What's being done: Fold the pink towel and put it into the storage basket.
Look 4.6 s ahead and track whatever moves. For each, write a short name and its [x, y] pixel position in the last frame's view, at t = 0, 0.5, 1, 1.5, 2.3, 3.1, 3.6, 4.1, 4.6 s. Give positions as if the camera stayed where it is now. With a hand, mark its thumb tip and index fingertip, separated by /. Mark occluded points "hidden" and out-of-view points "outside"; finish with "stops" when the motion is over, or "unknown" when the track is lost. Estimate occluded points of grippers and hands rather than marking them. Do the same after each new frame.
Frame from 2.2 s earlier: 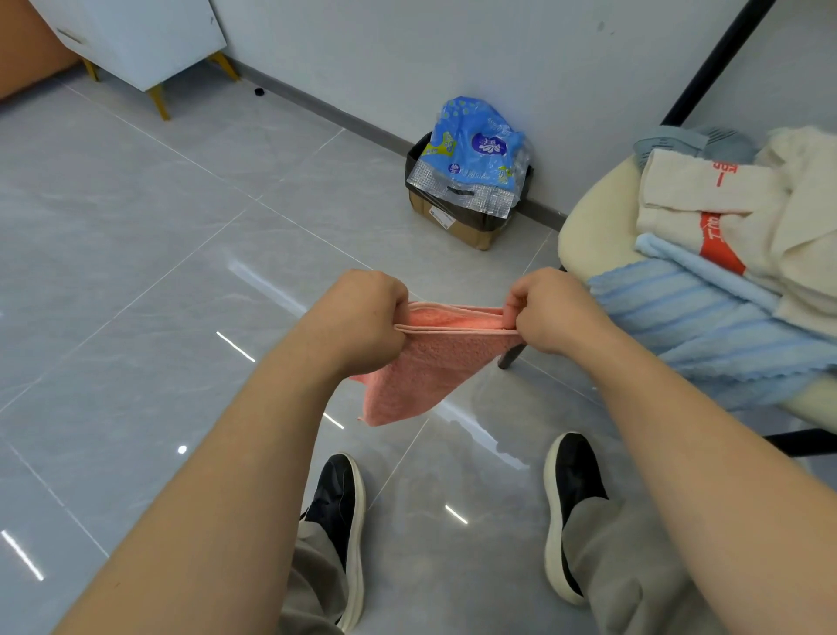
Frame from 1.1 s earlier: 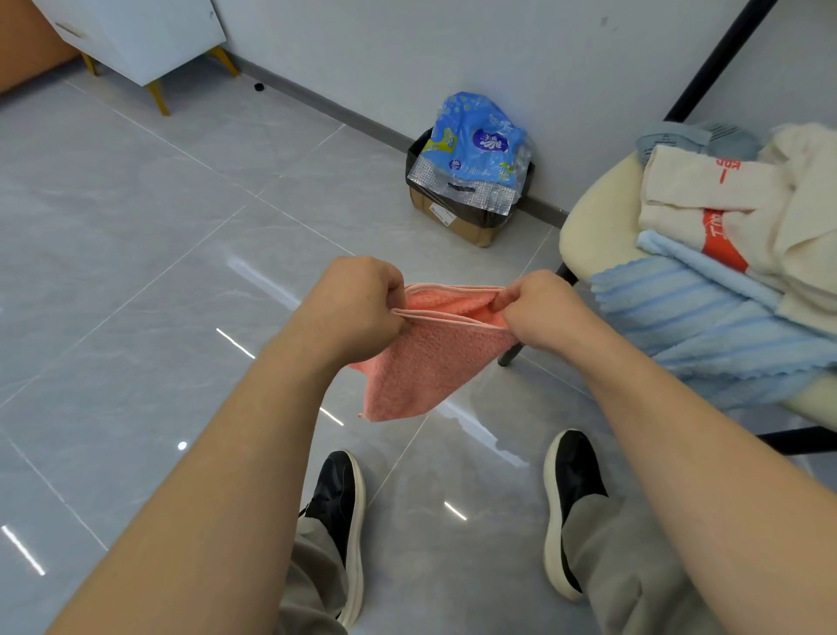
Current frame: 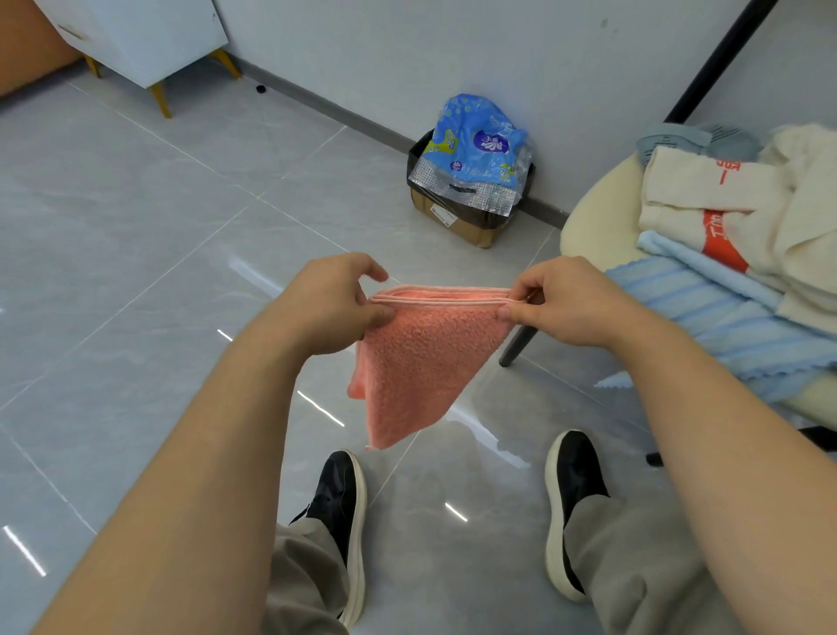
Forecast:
pink towel: [421, 356] [431, 342] [475, 322] [499, 290] [557, 261] [519, 271] [482, 249] [463, 277] [468, 290]
left hand: [391, 309]/[384, 289] [434, 290]/[416, 296] [432, 280]/[413, 260] [474, 299]/[463, 247] [404, 282]/[409, 286] [378, 252]/[371, 255] [336, 219]/[343, 226] [324, 274]/[323, 240] [333, 286]/[354, 236]
right hand: [497, 311]/[509, 314] [480, 347]/[461, 294] [484, 229]/[461, 215] [534, 174]/[533, 173] [735, 129]/[706, 152] [696, 162]/[675, 198] [663, 156]/[638, 186] [587, 248]/[593, 220] [604, 278]/[588, 233]

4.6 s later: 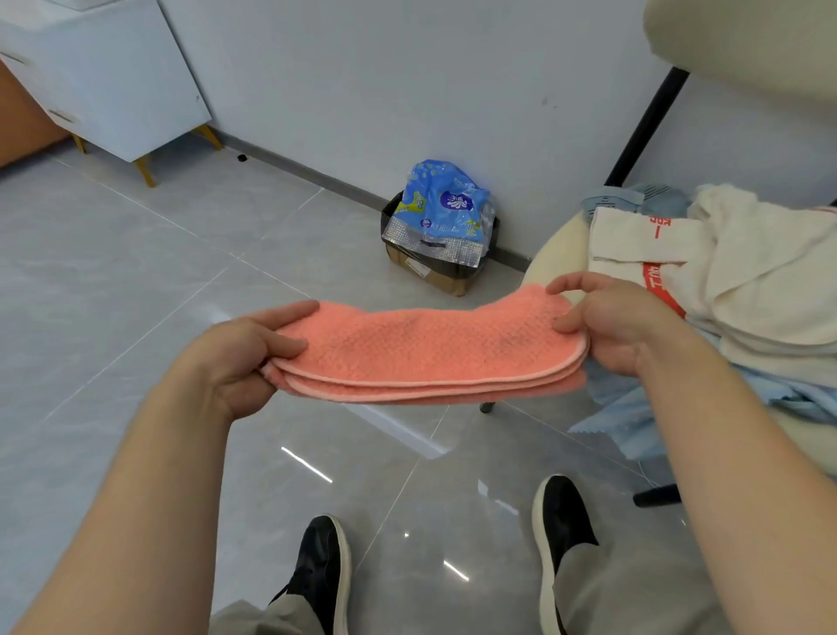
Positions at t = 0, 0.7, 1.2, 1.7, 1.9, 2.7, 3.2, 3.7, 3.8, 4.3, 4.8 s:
pink towel: [432, 350] [437, 321] [436, 330] [433, 357] [419, 358] [404, 388] [400, 382] [367, 390] [362, 395] [385, 385] [399, 360]
left hand: [302, 353]/[320, 305] [296, 309]/[310, 273] [317, 316]/[309, 276] [369, 343]/[353, 285] [396, 348]/[391, 288] [417, 362]/[425, 314] [402, 342]/[413, 318] [311, 313]/[322, 312] [300, 308]/[309, 311] [318, 319]/[335, 317] [334, 289]/[334, 316]
right hand: [558, 331]/[539, 290] [554, 285]/[547, 258] [548, 298]/[540, 259] [495, 316]/[484, 266] [437, 350]/[419, 286] [425, 337]/[433, 326] [411, 359]/[431, 337] [408, 399]/[420, 383] [406, 377]/[424, 371] [413, 328]/[409, 345] [425, 304]/[419, 338]

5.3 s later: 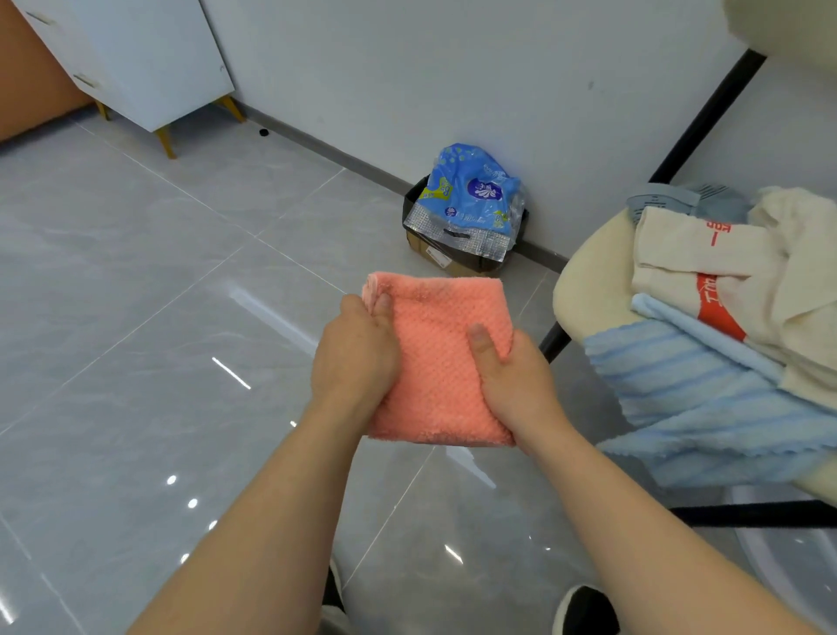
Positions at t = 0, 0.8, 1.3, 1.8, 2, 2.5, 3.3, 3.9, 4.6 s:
pink towel: [438, 357] hidden hidden outside outside outside outside outside outside
left hand: [380, 287]/[369, 317] outside unknown
right hand: [475, 318]/[480, 348] outside/[236, 83] unknown

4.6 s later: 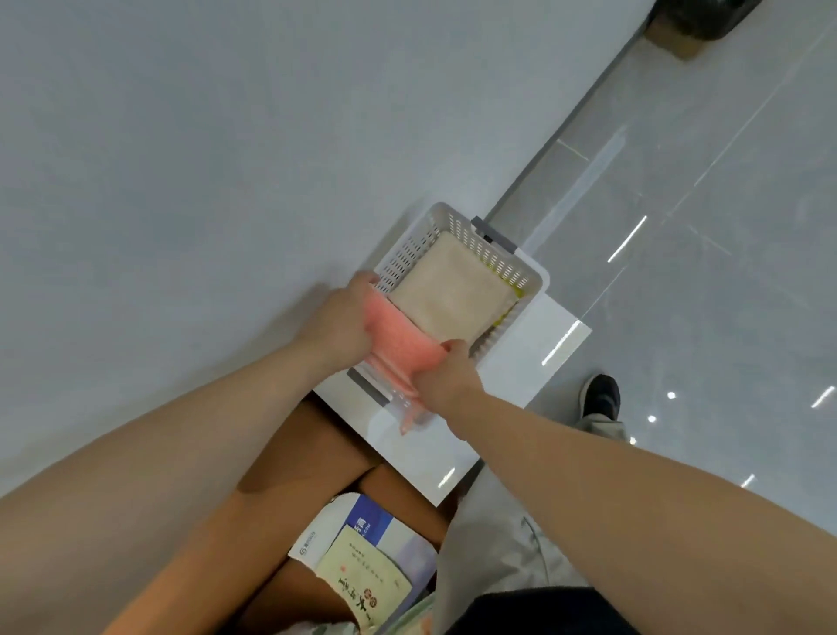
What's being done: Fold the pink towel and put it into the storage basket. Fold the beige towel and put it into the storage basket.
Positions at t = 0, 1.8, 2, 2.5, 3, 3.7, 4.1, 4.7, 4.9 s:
pink towel: [399, 347] [409, 346] [409, 346] [406, 344] [469, 375] hidden hidden hidden hidden
left hand: [361, 328]/[373, 280] [362, 357]/[367, 348] [370, 348]/[377, 353] [387, 353]/[390, 355] [523, 280]/[510, 291] outside outside outside outside
right hand: [426, 377]/[443, 349] [426, 403]/[421, 394] [413, 397]/[416, 383] [418, 400]/[419, 381] [677, 251]/[641, 250] outside outside outside outside

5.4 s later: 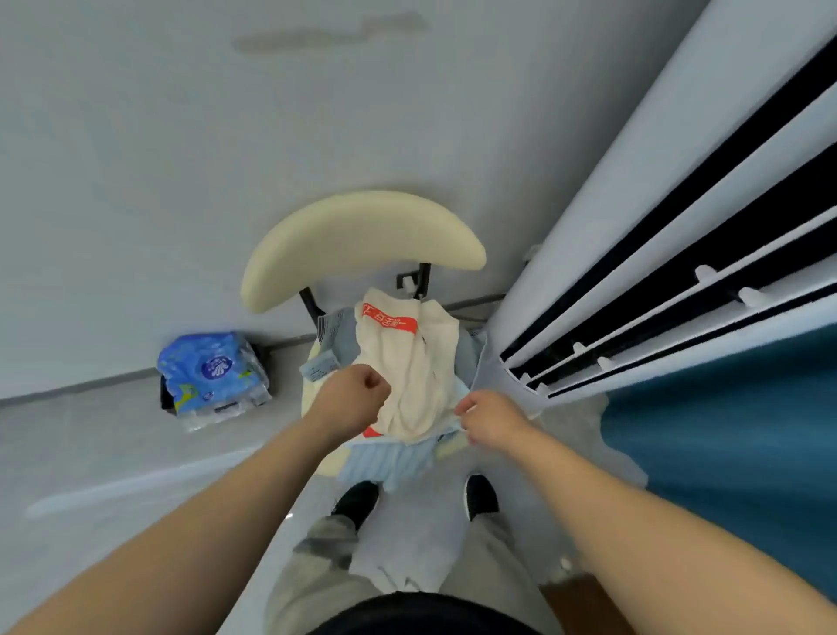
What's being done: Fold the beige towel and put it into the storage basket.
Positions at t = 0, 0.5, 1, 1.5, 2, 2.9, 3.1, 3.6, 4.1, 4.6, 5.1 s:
beige towel with red stripe: [408, 364] [401, 362] [411, 376] [436, 382] [408, 426] [415, 387] [416, 402] [389, 426] [391, 418] [335, 449] [303, 471]
left hand: [380, 391]/[374, 404] [415, 436]/[413, 423] [417, 419]/[407, 431] [456, 503]/[437, 487] [366, 560]/[364, 551] [324, 497]/[314, 484] [337, 494]/[340, 494] [451, 506]/[411, 500] [354, 491]/[349, 502] [264, 516]/[286, 503] [201, 542]/[242, 499]
right hand: [470, 423]/[452, 418] [453, 417]/[433, 408] [451, 389]/[451, 381] [618, 383]/[601, 370] [575, 328]/[564, 324] [501, 343]/[501, 347] [464, 369]/[461, 374] [405, 480]/[408, 469] [430, 404]/[477, 412] [460, 500]/[455, 480] [437, 535]/[448, 527]

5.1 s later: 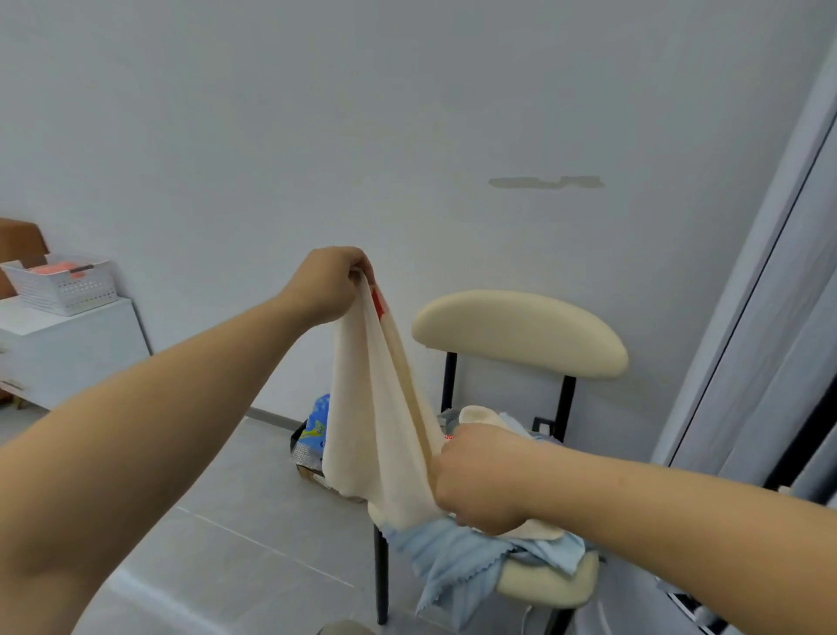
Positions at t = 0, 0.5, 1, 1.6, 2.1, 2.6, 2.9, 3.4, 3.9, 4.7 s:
beige towel with red stripe: [379, 412] [400, 400] [428, 418] [433, 448] [445, 429] [476, 411] [482, 394] [477, 375] [469, 378] [465, 377]
left hand: [338, 270]/[368, 278] [289, 295]/[320, 293] [388, 285]/[368, 269] [452, 339]/[434, 311] [452, 368]/[450, 345] [434, 392]/[417, 386] [427, 354]/[404, 369] [376, 301]/[372, 306] [363, 269]/[369, 268] [368, 274]/[364, 286]
right hand: [468, 505]/[485, 498] [502, 373]/[519, 365] [506, 359]/[515, 352] [453, 293]/[452, 299] [518, 281]/[502, 291] [537, 265]/[532, 271] [564, 255]/[561, 262] [608, 257]/[608, 265] [597, 287]/[590, 281] [602, 299]/[602, 308]

